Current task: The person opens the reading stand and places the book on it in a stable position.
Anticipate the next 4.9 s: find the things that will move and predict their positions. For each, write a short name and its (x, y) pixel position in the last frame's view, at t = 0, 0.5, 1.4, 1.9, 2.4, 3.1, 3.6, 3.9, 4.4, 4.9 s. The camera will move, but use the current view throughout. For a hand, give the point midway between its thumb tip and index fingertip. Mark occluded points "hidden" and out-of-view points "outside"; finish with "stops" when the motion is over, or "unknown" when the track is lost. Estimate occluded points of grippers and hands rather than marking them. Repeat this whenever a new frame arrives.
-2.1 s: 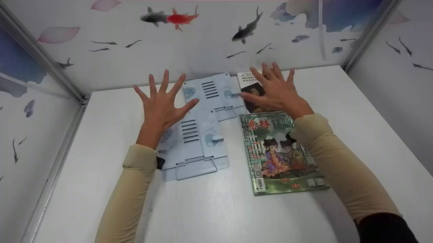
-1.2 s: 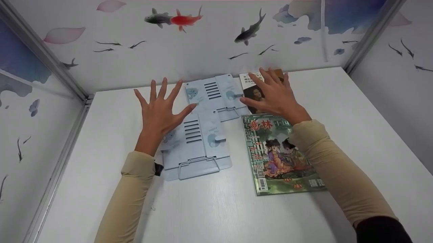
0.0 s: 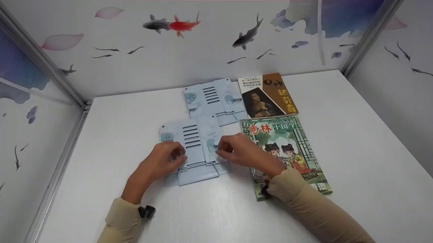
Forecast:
light blue folding reading stand: (194, 148) (194, 148) (195, 140) (195, 138) (195, 138) (195, 138) (195, 138) (195, 138) (195, 137) (194, 134)
left hand: (190, 155) (187, 170) (189, 165) (190, 162) (190, 163) (190, 164) (173, 139) (169, 138) (167, 135) (163, 130)
right hand: (221, 151) (219, 169) (220, 162) (221, 159) (222, 159) (222, 158) (222, 139) (225, 130) (226, 128) (229, 123)

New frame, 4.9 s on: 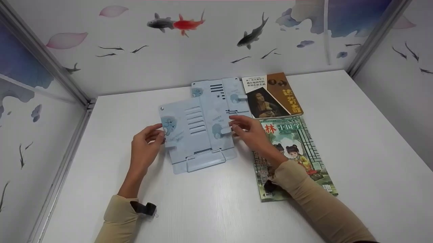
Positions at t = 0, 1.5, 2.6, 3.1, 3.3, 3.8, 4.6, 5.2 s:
light blue folding reading stand: (198, 134) (193, 140) (189, 156) (194, 147) (194, 145) (194, 141) (194, 145) (193, 146)
left hand: (167, 130) (160, 127) (173, 118) (184, 109) (182, 107) (184, 120) (181, 116) (182, 115)
right hand: (233, 123) (233, 145) (209, 189) (200, 183) (200, 181) (199, 175) (226, 153) (226, 151)

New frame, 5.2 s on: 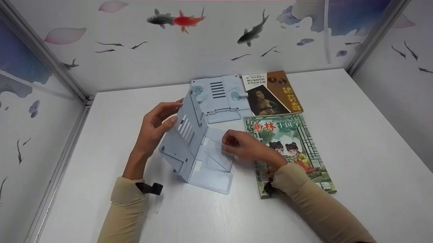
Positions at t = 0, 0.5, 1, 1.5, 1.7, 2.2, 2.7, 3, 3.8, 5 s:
light blue folding reading stand: (193, 143) (194, 143) (208, 148) (211, 153) (212, 152) (208, 148) (210, 147) (211, 146) (210, 154) (212, 137)
left hand: (182, 112) (188, 114) (220, 122) (231, 129) (228, 124) (217, 115) (218, 122) (219, 123) (202, 130) (181, 142)
right hand: (226, 149) (227, 146) (228, 147) (230, 148) (231, 147) (212, 176) (202, 176) (201, 174) (217, 181) (247, 137)

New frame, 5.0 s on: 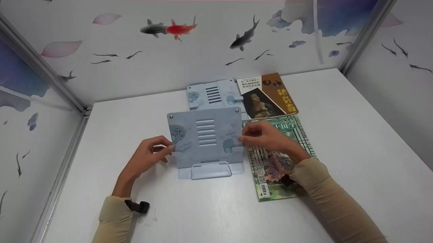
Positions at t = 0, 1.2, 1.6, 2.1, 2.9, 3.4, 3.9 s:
green illustrated magazine: (283, 157) (283, 157) (283, 157) (284, 157) (287, 154) (285, 147) (272, 130)
left hand: (178, 148) (217, 146) (252, 153) (261, 154) (262, 152) (260, 148) (248, 134)
right hand: (243, 141) (265, 130) (288, 133) (296, 133) (299, 139) (303, 131) (298, 113)

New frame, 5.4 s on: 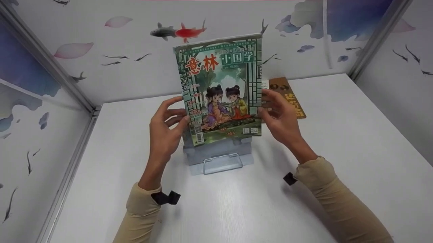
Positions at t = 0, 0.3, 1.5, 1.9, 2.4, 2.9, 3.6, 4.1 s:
light blue folding reading stand: (218, 151) (218, 151) (235, 163) (232, 163) (226, 166) (205, 171) (192, 151) (192, 150)
green illustrated magazine: (222, 95) (221, 94) (220, 121) (221, 121) (212, 125) (185, 132) (174, 116) (175, 115)
left hand: (190, 108) (189, 109) (191, 135) (193, 133) (186, 140) (163, 150) (152, 132) (153, 122)
right hand: (263, 101) (261, 100) (258, 122) (259, 124) (250, 127) (226, 128) (211, 114) (216, 110)

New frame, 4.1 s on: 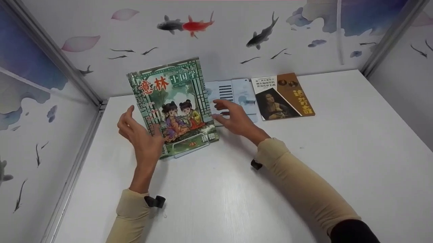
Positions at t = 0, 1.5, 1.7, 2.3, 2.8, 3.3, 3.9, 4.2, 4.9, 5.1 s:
light blue folding reading stand: (228, 99) (246, 105) (254, 108) (257, 121) (257, 121) (258, 121) (258, 121) (258, 122) (262, 131) (261, 129)
left hand: (153, 117) (236, 129) (239, 130) (252, 145) (250, 143) (250, 146) (242, 128) (241, 127) stops
right hand: (217, 110) (255, 127) (263, 131) (272, 143) (275, 142) (277, 144) (290, 121) (289, 122) (290, 127) (290, 126)

